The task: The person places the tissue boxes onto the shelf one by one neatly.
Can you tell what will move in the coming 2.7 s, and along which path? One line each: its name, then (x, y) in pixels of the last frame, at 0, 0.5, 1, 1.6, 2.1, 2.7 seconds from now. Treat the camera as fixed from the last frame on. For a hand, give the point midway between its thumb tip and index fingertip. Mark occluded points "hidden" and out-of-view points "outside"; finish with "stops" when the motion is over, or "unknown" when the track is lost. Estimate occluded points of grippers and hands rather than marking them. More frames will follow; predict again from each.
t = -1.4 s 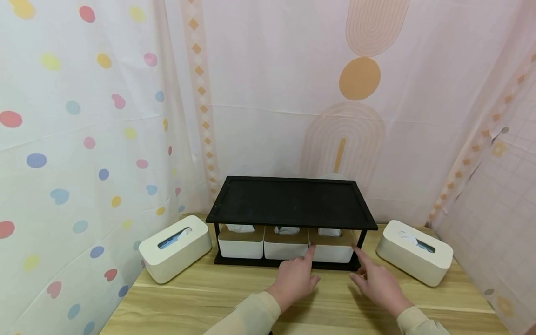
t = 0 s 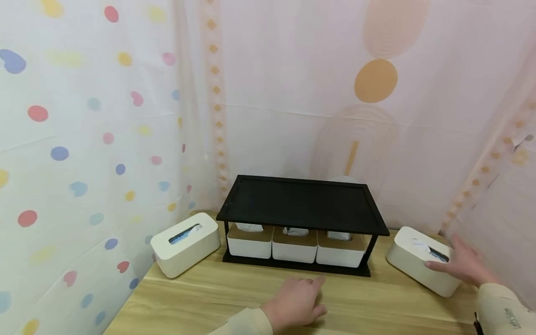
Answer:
white oval-slot tissue box: (426, 261) (427, 271) (403, 300) (343, 298) (327, 296) (307, 273)
left hand: (312, 292) (309, 297) (327, 303) (296, 288) (277, 287) (257, 268)
right hand: (423, 243) (427, 268) (410, 293) (364, 291) (346, 287) (332, 269)

